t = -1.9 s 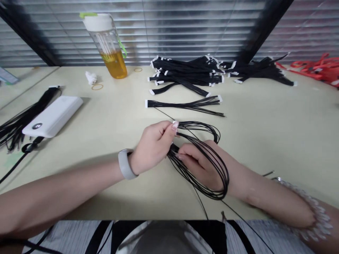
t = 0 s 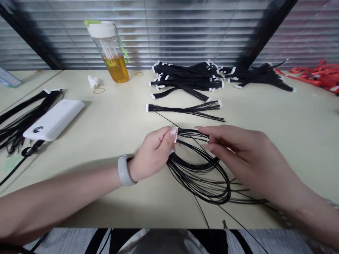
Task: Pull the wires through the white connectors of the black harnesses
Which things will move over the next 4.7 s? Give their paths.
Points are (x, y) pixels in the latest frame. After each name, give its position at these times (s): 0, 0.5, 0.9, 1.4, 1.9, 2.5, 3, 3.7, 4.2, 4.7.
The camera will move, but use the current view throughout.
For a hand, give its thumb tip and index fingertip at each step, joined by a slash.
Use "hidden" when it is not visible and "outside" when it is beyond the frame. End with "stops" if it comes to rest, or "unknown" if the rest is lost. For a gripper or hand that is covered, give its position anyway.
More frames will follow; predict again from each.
black wire harness with white connectors: (199, 164) (199, 176) (199, 177) (198, 179) (197, 181) (197, 178) (197, 176) (196, 177) (197, 177) (198, 170)
left hand: (177, 130)/(175, 148) (182, 136)/(178, 155) (183, 136)/(179, 156) (185, 137)/(179, 157) (187, 138)/(179, 158) (185, 135)/(177, 155) (183, 132)/(175, 153) (184, 134)/(176, 155) (185, 135)/(177, 157) (182, 130)/(176, 150)
right hand: (207, 144)/(196, 133) (196, 148)/(200, 141) (196, 148)/(196, 143) (197, 149)/(198, 151) (192, 150)/(187, 142) (202, 153)/(196, 146) (205, 154)/(202, 151) (203, 156)/(199, 154) (202, 151)/(198, 153) (194, 156)/(201, 135)

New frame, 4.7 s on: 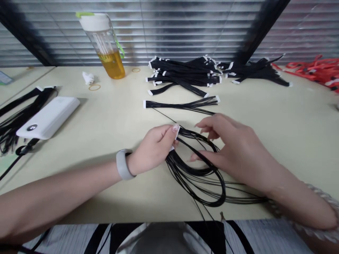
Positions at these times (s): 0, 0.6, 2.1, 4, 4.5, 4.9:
black wire harness with white connectors: (196, 165) (193, 149) (194, 154) (194, 152) (195, 159) (196, 161)
left hand: (180, 125)/(174, 146) (165, 114)/(165, 135) (169, 118)/(168, 138) (170, 118)/(170, 139) (175, 126)/(174, 145) (176, 128)/(175, 146)
right hand: (193, 151)/(199, 130) (190, 160)/(207, 170) (179, 158)/(181, 164) unknown

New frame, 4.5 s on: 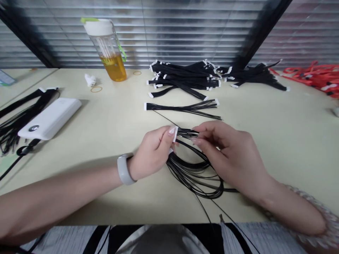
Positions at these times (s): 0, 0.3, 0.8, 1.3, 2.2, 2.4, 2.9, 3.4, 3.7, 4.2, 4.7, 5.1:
black wire harness with white connectors: (195, 162) (196, 163) (196, 164) (197, 168) (192, 140) (193, 142) (198, 151) (199, 157) (199, 159) (195, 151) (196, 152) (194, 161)
left hand: (175, 128)/(174, 147) (177, 131)/(175, 148) (177, 131)/(175, 149) (181, 137)/(176, 154) (162, 114)/(165, 131) (164, 115)/(165, 134) (167, 121)/(170, 141) (171, 126)/(170, 144) (172, 127)/(171, 144) (169, 120)/(170, 139) (169, 120)/(171, 140) (173, 123)/(172, 144)
right hand: (199, 140)/(195, 133) (198, 143)/(199, 140) (197, 142)/(198, 139) (194, 144)/(196, 145) (201, 152)/(220, 163) (187, 159)/(197, 170) (184, 159)/(196, 173) (178, 161)/(196, 172) (179, 161)/(194, 174) (196, 155)/(200, 163) (263, 103)/(272, 64) (199, 140)/(195, 143)

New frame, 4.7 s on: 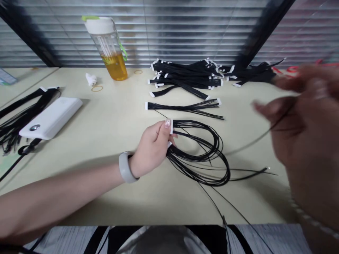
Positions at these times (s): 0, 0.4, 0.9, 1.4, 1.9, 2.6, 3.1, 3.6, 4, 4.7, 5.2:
black wire harness with white connectors: (198, 152) (196, 162) (196, 168) (196, 168) (197, 158) (197, 153) (198, 148) (199, 157) (199, 164) (201, 167) (197, 149)
left hand: (171, 120)/(172, 140) (175, 122)/(174, 144) (180, 127)/(175, 148) (183, 128)/(178, 151) (176, 121)/(175, 142) (173, 119)/(172, 139) (170, 118)/(172, 138) (176, 124)/(176, 144) (179, 130)/(177, 150) (183, 134)/(180, 153) (171, 118)/(172, 136)
right hand: (269, 102)/(280, 61) (201, 140)/(198, 143) (200, 142)/(199, 148) (201, 146)/(197, 151) (201, 145)/(215, 134) (185, 162)/(192, 170) (224, 135)/(226, 137) unknown

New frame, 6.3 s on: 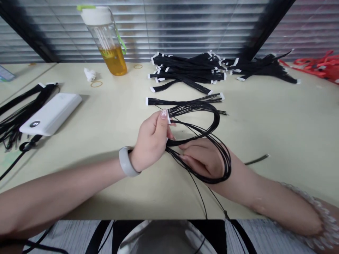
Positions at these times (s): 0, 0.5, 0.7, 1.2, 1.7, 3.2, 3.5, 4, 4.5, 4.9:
black wire harness with white connectors: (198, 143) (197, 140) (197, 137) (199, 156) (198, 162) (198, 163) (199, 163) (197, 164) (196, 165) (199, 149)
left hand: (167, 110)/(170, 129) (168, 109)/(168, 129) (167, 108)/(169, 129) (177, 118)/(174, 139) (180, 122)/(178, 142) (183, 121)/(179, 143) (184, 122)/(180, 143) (184, 124)/(180, 146) (183, 123)/(178, 144) (168, 111)/(170, 133)

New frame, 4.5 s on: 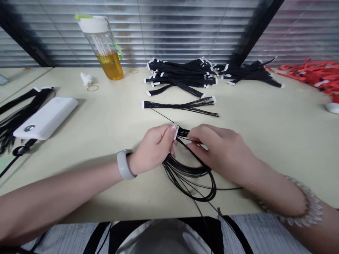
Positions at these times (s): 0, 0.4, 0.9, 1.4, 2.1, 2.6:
black wire harness with white connectors: (190, 164) (192, 148) (191, 151) stops
left hand: (177, 124)/(173, 144) (162, 113)/(165, 135) (164, 115)/(166, 135) (167, 117)/(167, 139) stops
right hand: (193, 143)/(193, 141) (190, 152)/(217, 164) (178, 161)/(185, 168) (175, 161)/(184, 169) (167, 163)/(183, 171) (169, 158)/(186, 170)

